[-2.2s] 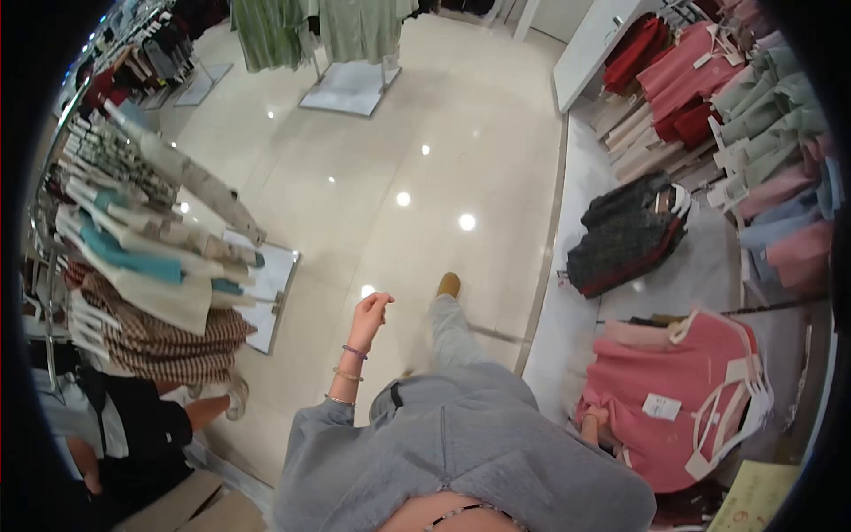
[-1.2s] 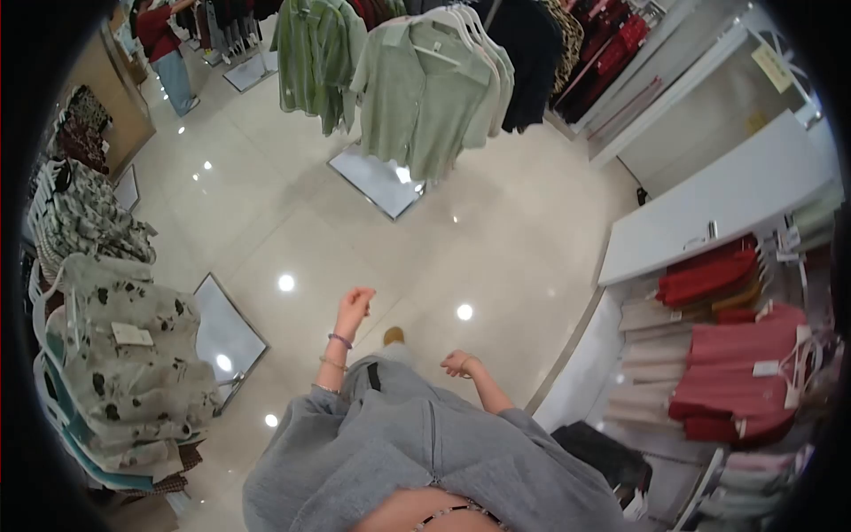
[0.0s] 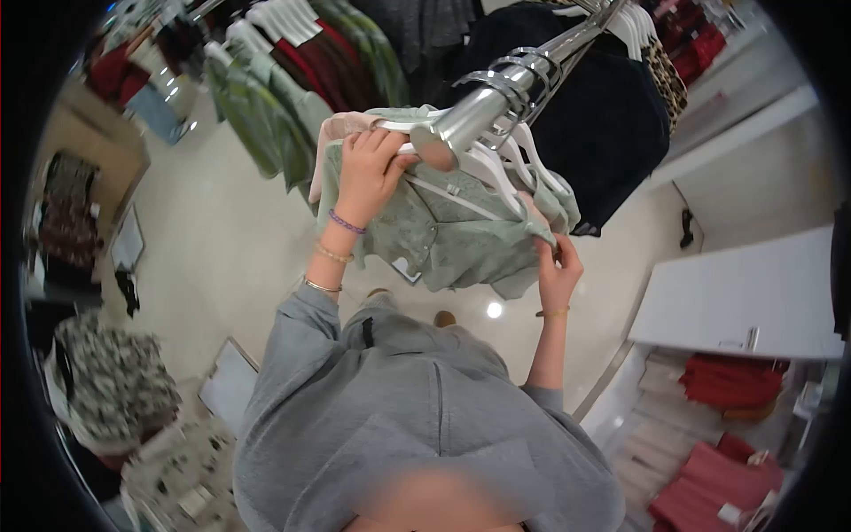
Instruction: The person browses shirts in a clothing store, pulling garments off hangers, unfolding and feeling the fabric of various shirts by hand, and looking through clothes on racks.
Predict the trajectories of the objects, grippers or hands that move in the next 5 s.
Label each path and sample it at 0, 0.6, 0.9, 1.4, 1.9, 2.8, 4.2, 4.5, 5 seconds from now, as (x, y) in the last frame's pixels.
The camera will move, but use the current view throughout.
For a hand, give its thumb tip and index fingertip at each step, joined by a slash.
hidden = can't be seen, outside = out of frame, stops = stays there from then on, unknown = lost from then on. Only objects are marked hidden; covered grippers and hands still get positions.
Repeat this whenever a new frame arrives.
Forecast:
pale green button-up blouse: (445, 219) (460, 250) (470, 275) (453, 325) (403, 278) (382, 299) (377, 278) (346, 303) (410, 255)
left hand: (415, 157)/(406, 140) (377, 238)/(384, 218) (397, 240)/(399, 226) (317, 380)/(305, 389) (288, 302)/(304, 300) (219, 276)/(243, 285) (261, 275)/(284, 288) (251, 203)/(286, 227) (326, 215)/(343, 206)
right hand: (537, 240)/(544, 238) (397, 284)/(409, 284) (395, 339)/(398, 329) (355, 437)/(358, 403) (319, 412)/(323, 378) (338, 439)/(334, 390) (300, 385)/(313, 355) (335, 395)/(336, 352) (378, 307)/(397, 307)

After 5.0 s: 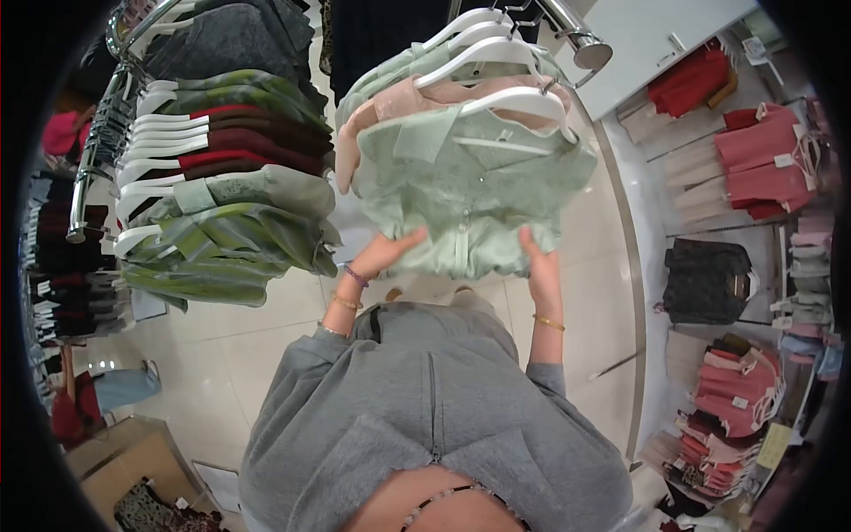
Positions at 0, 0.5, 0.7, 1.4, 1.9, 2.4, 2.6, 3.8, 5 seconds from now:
pale green button-up blouse: (472, 193) (471, 213) (475, 197) (471, 200) (436, 195) (450, 188) stops
green striped button-up shirt: (226, 253) (226, 253) (226, 253) (226, 253) (226, 253) (229, 245) (231, 229) (175, 296) (140, 355)
left hand: (412, 222)/(406, 208) (390, 253)/(406, 225) (454, 238)/(436, 228) (412, 292)/(412, 306) (393, 286)/(386, 290) (329, 387)/(332, 385) (332, 408)/(338, 406) (196, 314)/(207, 304) (149, 346)/(162, 340)
right hand: (533, 227)/(533, 218) (597, 206)/(551, 198) (544, 198)/(528, 198) (544, 170)/(539, 175) (454, 279)/(453, 269) (294, 273)/(306, 250) (285, 269)/(300, 248) (188, 280)/(178, 285) (207, 406)/(200, 377)

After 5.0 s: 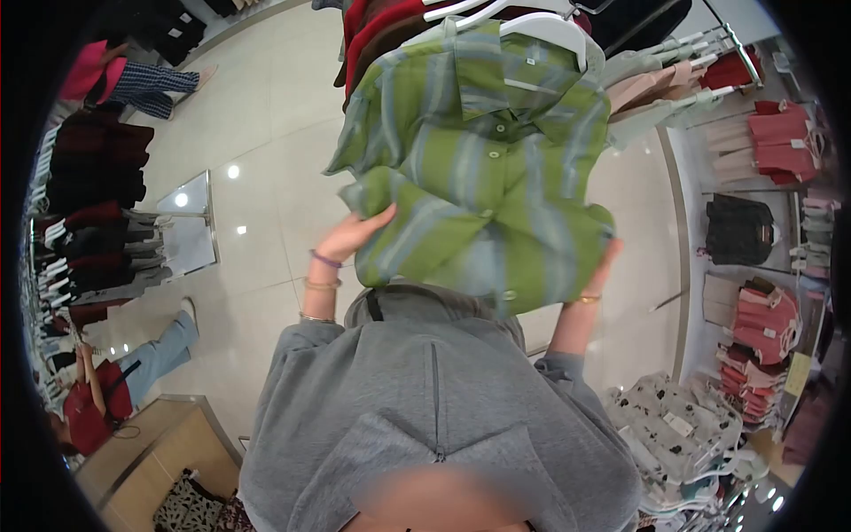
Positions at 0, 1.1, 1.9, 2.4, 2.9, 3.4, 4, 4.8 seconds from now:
green striped button-up shirt: (485, 180) (492, 120) (379, 125) (371, 112) (462, 122) (473, 121) (389, 134) (389, 134)
red T-shirt with silver logo: (367, 4) (367, 4) (367, 4) (367, 4) (367, 4) (367, 4) (427, 32) (404, 44)
left hand: (383, 209)/(394, 206) (451, 198)/(448, 198) (357, 211)/(346, 203) (318, 190)/(320, 178) (329, 89)/(319, 67) (362, 27)/(362, 24) (379, 54)/(386, 53) (368, 34)/(372, 43)
right hand: (608, 241)/(578, 213) (480, 197)/(476, 183) (363, 203)/(368, 193) (351, 172)/(355, 167) (453, 153)/(478, 148) (369, 134)/(371, 130) (364, 71)/(374, 82) (306, 81)/(316, 92)

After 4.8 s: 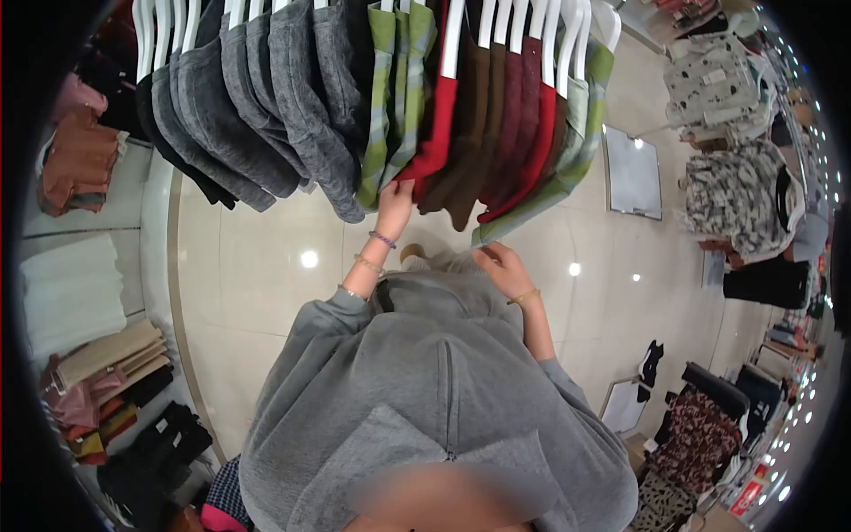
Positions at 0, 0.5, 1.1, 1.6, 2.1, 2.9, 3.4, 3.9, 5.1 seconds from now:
red T-shirt with silver logo: (432, 140) (400, 158) (436, 281) (356, 322) (329, 308) (283, 301) (272, 292) (337, 241) (413, 243)
left hand: (408, 173)/(412, 174) (396, 209)/(417, 203) (434, 352)/(438, 337) (357, 392)/(374, 371) (259, 363)/(281, 343) (204, 289)/(220, 278) (188, 296)/(193, 277) (216, 278)/(226, 272) (384, 259)/(393, 246)
right hand: (473, 256)/(476, 249) (408, 268)/(410, 254) (421, 397)/(426, 383) (454, 350)/(448, 333) (415, 338)/(400, 324) (429, 373)/(420, 363) (439, 356)/(429, 342) (510, 315)/(488, 311) (486, 325)/(460, 338)

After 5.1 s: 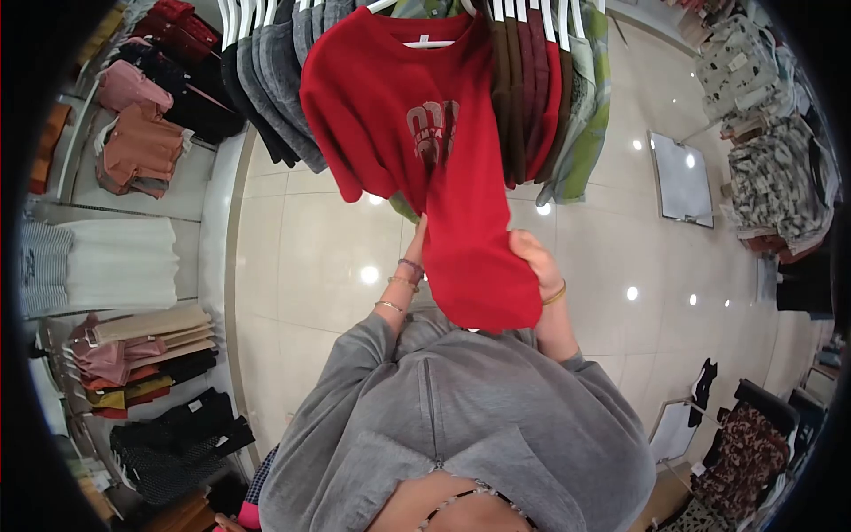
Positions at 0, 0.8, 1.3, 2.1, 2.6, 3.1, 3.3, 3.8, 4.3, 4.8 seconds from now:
red T-shirt with silver logo: (445, 166) (430, 166) (373, 166) (327, 130) stops
black T-shirt with gold logo: (253, 113) (253, 113) (253, 113) (237, 96) (235, 107) (241, 122) (222, 124) (217, 120) (208, 123) (185, 120)
left hand: (428, 213)/(439, 210) (422, 219)/(414, 201) (396, 238)/(390, 220) (254, 128)/(251, 126) (195, 158)/(208, 149) (221, 188)/(239, 178) (207, 182)/(221, 176) (223, 193)/(243, 181) (199, 177)/(216, 172) (217, 145)/(209, 123)
right hand: (511, 231)/(485, 242) (544, 210)/(528, 211) (504, 216)/(505, 217) (286, 213)/(293, 201) (283, 173)/(288, 157) (254, 187)/(266, 172) (233, 183)/(254, 164) (213, 190)/(225, 175) (237, 129)/(262, 106) (181, 156)/(184, 144)

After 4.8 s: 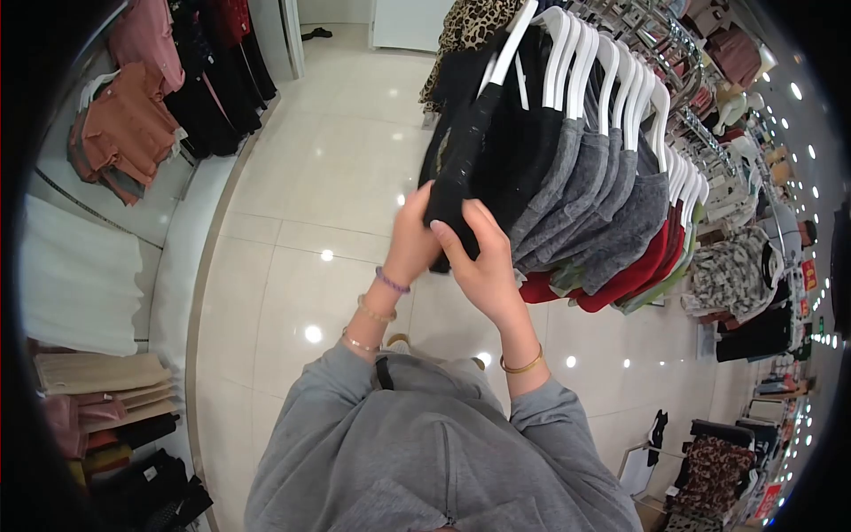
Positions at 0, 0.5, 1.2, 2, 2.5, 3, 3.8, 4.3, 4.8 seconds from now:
black T-shirt with gold logo: (459, 160) (466, 149) (456, 138) (456, 149) (453, 143) (450, 167) stops
gray V-neck T-shirt: (545, 186) (545, 186) (545, 186) (524, 183) (575, 239) (565, 240) (552, 300) (560, 364) (562, 409)
left hand: (448, 219)/(436, 175) (476, 189)/(463, 159) (436, 191)/(439, 169) (440, 205)/(437, 176) (432, 198)/(427, 177) (491, 330)/(488, 319) (435, 400)/(463, 383) (443, 439)/(444, 418) (419, 450)/(432, 427)
right hand: (445, 224)/(452, 204) (488, 204)/(481, 170) (550, 150)/(571, 139) (510, 204)/(527, 199) (635, 332)/(627, 303) (572, 329)/(538, 308) (563, 393)/(548, 379) (582, 430)/(579, 426) (590, 442)/(585, 434)

